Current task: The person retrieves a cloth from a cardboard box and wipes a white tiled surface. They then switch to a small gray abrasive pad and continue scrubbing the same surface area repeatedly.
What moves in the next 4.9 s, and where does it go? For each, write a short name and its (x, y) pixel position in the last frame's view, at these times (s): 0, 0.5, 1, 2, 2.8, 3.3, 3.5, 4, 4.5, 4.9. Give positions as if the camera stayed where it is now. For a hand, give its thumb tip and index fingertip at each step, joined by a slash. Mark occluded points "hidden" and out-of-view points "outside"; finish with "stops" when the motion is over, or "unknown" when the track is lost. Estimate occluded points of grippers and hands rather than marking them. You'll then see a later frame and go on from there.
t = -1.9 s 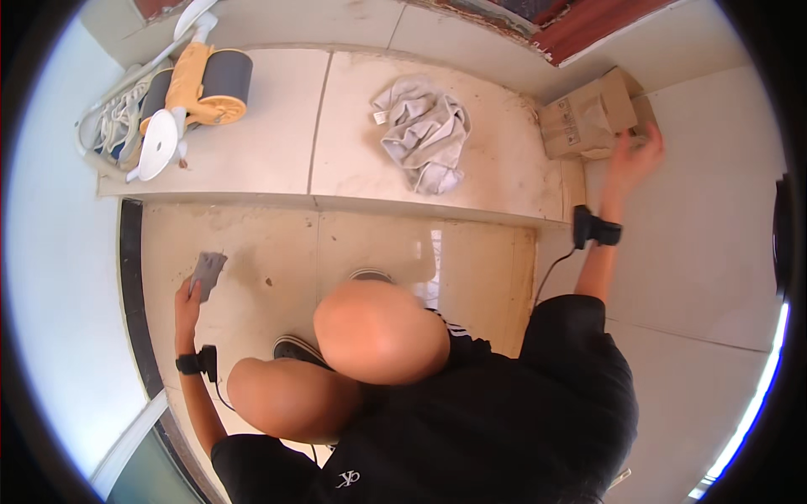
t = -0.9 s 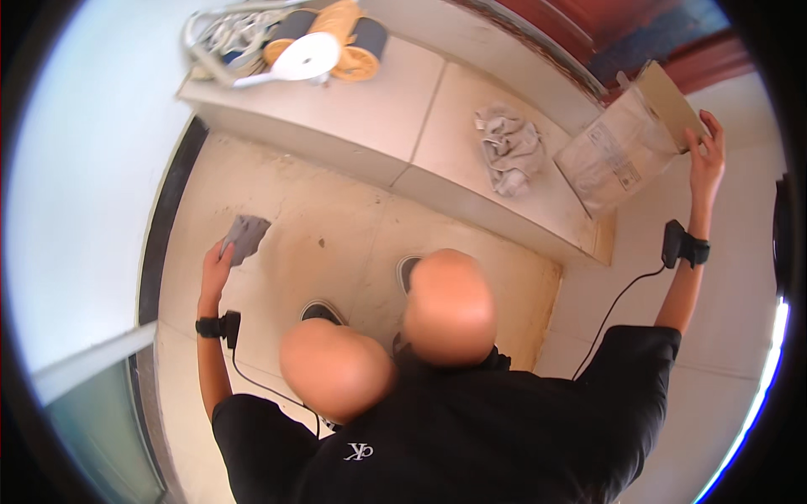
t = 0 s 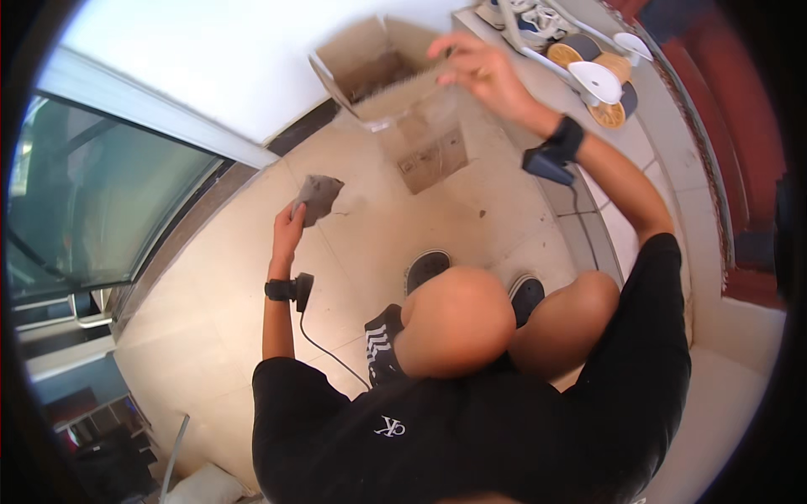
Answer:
open cardboard box: (397, 101) (405, 131) (405, 131) (405, 131) (520, 114) (516, 114) (503, 107) (488, 100) (485, 99) (471, 105)
large light gray cloth: (653, 249) (653, 249) (653, 249) (601, 139) (570, 131) (542, 137) (533, 118) (529, 115) (517, 125) (516, 119)
small dark gray rag pad: (319, 198) (398, 160) (389, 123) (543, 169) (513, 149) (521, 155) (510, 152) (489, 140) (492, 133) (476, 137)
left hand: (302, 196)/(306, 193) (378, 156)/(379, 163) (374, 126)/(377, 127) (537, 151)/(535, 144) (507, 130)/(504, 122) (513, 138)/(511, 135) (501, 135)/(499, 134) (478, 121)/(475, 110) (482, 115)/(479, 110) (464, 119)/(462, 116)
right hand: (447, 65)/(449, 64) (525, 90)/(525, 89) (604, 120)/(607, 109) (574, 151)/(584, 135) (563, 143)/(564, 127) (534, 155)/(531, 143) (524, 134)/(521, 120) (516, 123)/(514, 109) (506, 131)/(499, 121) (496, 134)/(490, 121)

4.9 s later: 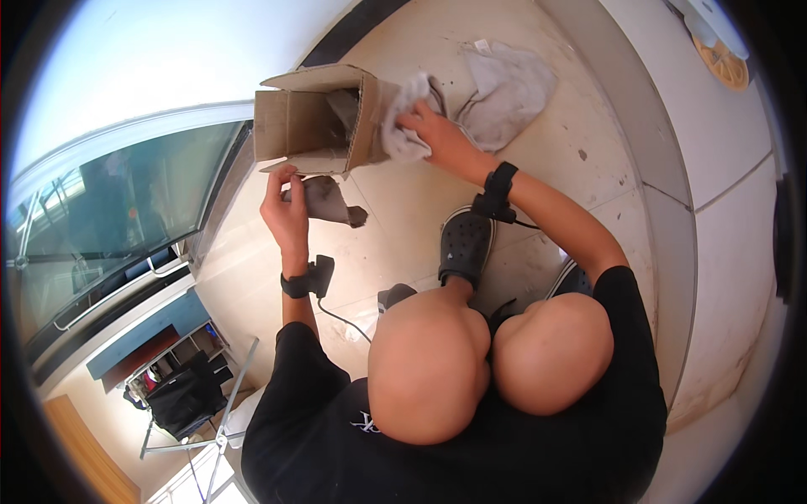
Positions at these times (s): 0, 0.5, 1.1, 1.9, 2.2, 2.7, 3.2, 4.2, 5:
open cardboard box: (324, 120) (298, 132) (316, 140) (308, 124) (300, 121) (294, 112) (297, 111) (295, 87) (299, 90)
large light gray cloth: (479, 101) (436, 103) (462, 100) (460, 87) (470, 100) (455, 73) (452, 73) (421, 105) (424, 98)
small dark gray rag pad: (328, 202) (354, 240) (318, 235) (356, 215) (332, 205) (336, 187) (308, 187) (299, 159) (302, 161)
left hand: (293, 175)/(291, 167) (319, 197)/(321, 200) (290, 203)/(289, 204) (322, 178)/(334, 179) (304, 175)/(313, 176) (296, 158)/(310, 165) (267, 164)/(283, 163) (256, 136)/(284, 131) (258, 133)/(283, 128)
right hand: (422, 147)/(400, 125) (380, 100)/(363, 75) (386, 109)/(373, 84) (394, 120)/(385, 110) (413, 156)/(408, 147) (416, 103)/(395, 88) (383, 109)/(372, 91) (359, 159)/(332, 148) (367, 149)/(352, 140)

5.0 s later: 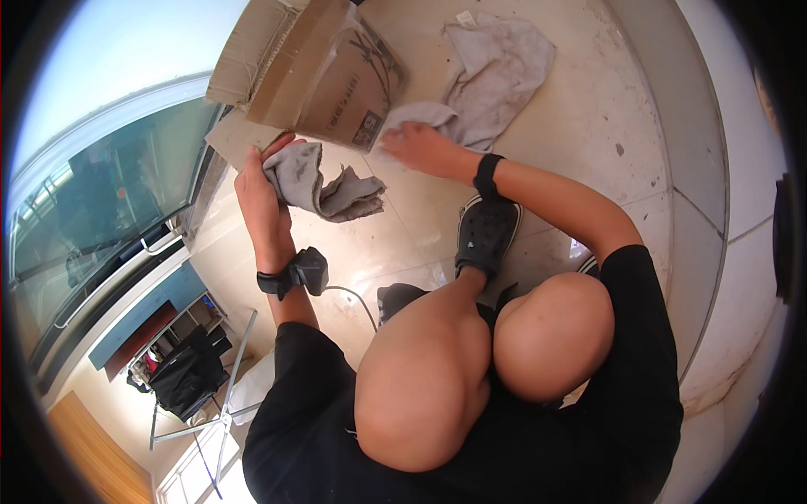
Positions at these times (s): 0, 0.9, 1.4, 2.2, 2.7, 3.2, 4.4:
open cardboard box: (309, 78) (315, 73) (307, 84) (294, 118) (306, 125) (261, 102) (261, 102)
large light gray cloth: (482, 88) (493, 107) (519, 81) (508, 53) (507, 49) (602, 83) (691, 478)
small dark gray rag pad: (319, 184) (396, 167) (353, 173) (308, 210) (315, 211) (416, 196) (695, 369)
left hand: (250, 147)/(287, 134) (317, 127)/(356, 111) (296, 134)/(327, 122) (273, 165)/(292, 173) (272, 176)/(288, 164) (394, 128)/(408, 137) (741, 336)/(730, 321)
right hand: (404, 153)/(383, 140) (407, 193)/(390, 186) (460, 103)/(448, 90) (412, 63)/(381, 45) (409, 55)/(395, 37) (608, 116)/(593, 90) unknown

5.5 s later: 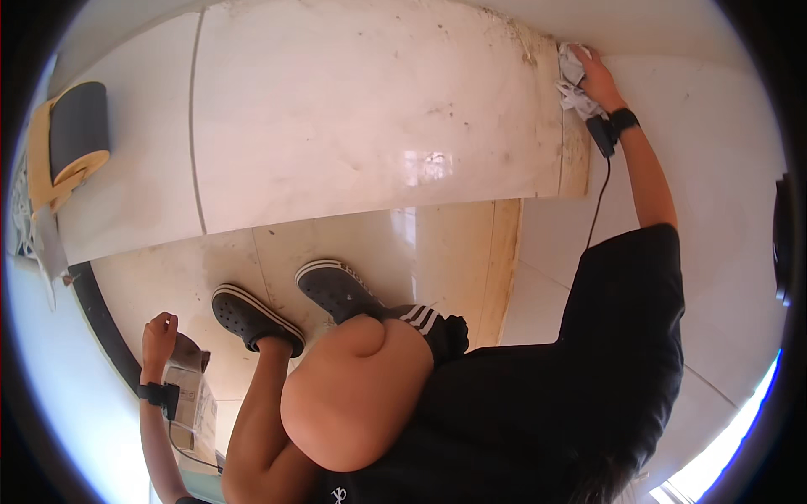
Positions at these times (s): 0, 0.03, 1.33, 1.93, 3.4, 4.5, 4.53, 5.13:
large light gray cloth: (575, 81) (573, 80) (576, 187) (547, 65) (550, 202) (550, 166) (538, 171) (582, 172)
small dark gray rag pad: (187, 352) (189, 345) (212, 291) (208, 289) (211, 287) (230, 260) (231, 260) (226, 264)
left hand: (173, 318)/(172, 321) (174, 311)/(173, 315) (201, 256)/(205, 253) (199, 253)/(202, 255) (203, 262)/(207, 258) (227, 224)/(227, 226) (228, 224)/(228, 226) (222, 231)/(223, 232)
right hand: (590, 88)/(581, 47) (585, 84)/(574, 45) (578, 187)/(582, 152) (552, 51)/(550, 25) (554, 201)/(541, 168) (550, 163)/(549, 129) (539, 174)/(534, 139) (585, 160)/(586, 137)

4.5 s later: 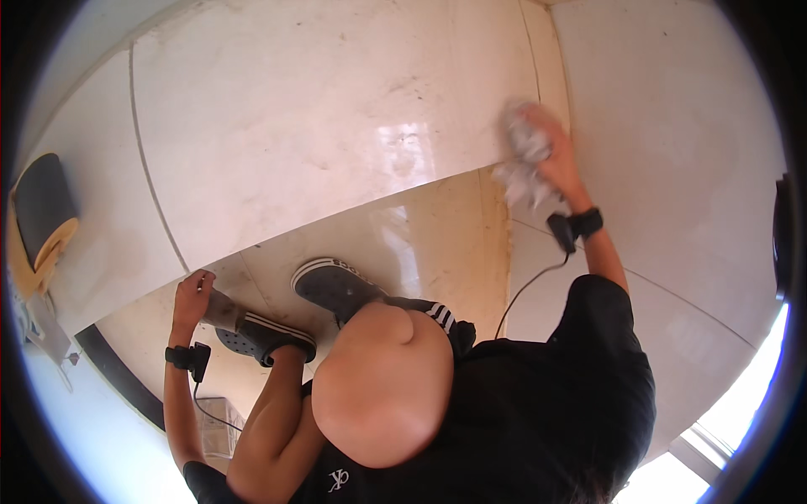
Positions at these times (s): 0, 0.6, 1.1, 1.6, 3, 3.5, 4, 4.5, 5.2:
large light gray cloth: (527, 154) (575, 140) (483, 174) (506, 103) (459, 73) (411, 66) (323, 162) (196, 159) (154, 169)
small dark gray rag pad: (223, 310) (220, 315) (220, 323) (216, 336) (203, 387) (208, 382) (208, 377) (202, 386) (202, 381)
left hand: (209, 276)/(210, 277) (206, 283)/(208, 283) (205, 291)/(206, 290) (202, 304)/(203, 302) (185, 359)/(187, 357) (188, 355)/(191, 354) (189, 352)/(192, 350) (182, 360)/(186, 357) (182, 355)/(186, 353)
right hand: (529, 156)/(518, 118) (577, 128)/(574, 100) (502, 166)/(487, 128) (518, 96)/(511, 57) (457, 43)/outside (409, 21)/outside (341, 133)/(258, 96) (194, 122)/(135, 116) (141, 129)/(94, 120)

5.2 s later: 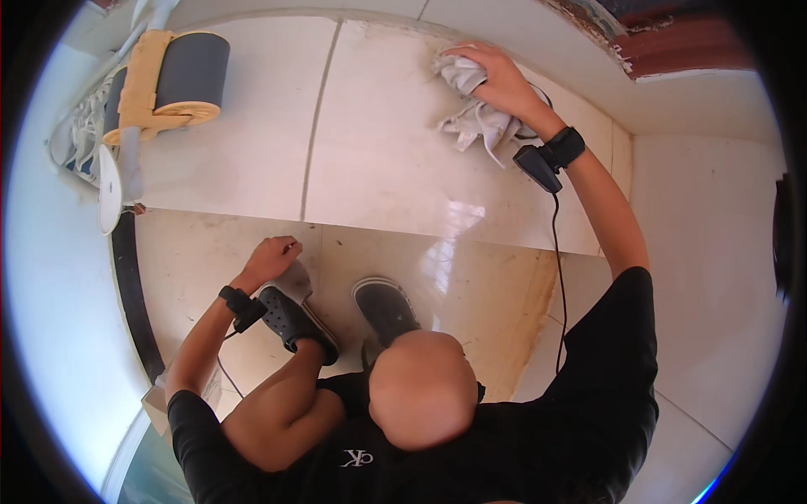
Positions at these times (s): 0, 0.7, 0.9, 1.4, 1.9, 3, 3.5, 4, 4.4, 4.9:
large light gray cloth: (474, 103) (414, 120) (393, 78) (335, 88) (312, 97) (304, 221) (417, 288) (472, 295) (512, 161) (493, 285)
small dark gray rag pad: (294, 280) (265, 279) (251, 286) (236, 305) (238, 317) (236, 317) (261, 308) (288, 302) (297, 297) (290, 287)
left hand: (299, 245)/(295, 249) (259, 243)/(262, 244) (245, 250)/(250, 252) (227, 273)/(233, 274) (229, 285)/(234, 284) (229, 285)/(234, 286) (259, 274)/(261, 273) (290, 268)/(292, 267) (302, 263)/(302, 262) (297, 254)/(298, 254)
right hand: (483, 84)/(460, 54) (413, 94)/(382, 67) (386, 52)/(369, 27) (324, 63)/(309, 38) (301, 78)/(269, 59) (318, 210)/(263, 210) (424, 306)/(379, 315) (477, 315)/(433, 311) (512, 155)/(479, 122) (506, 289)/(469, 263)

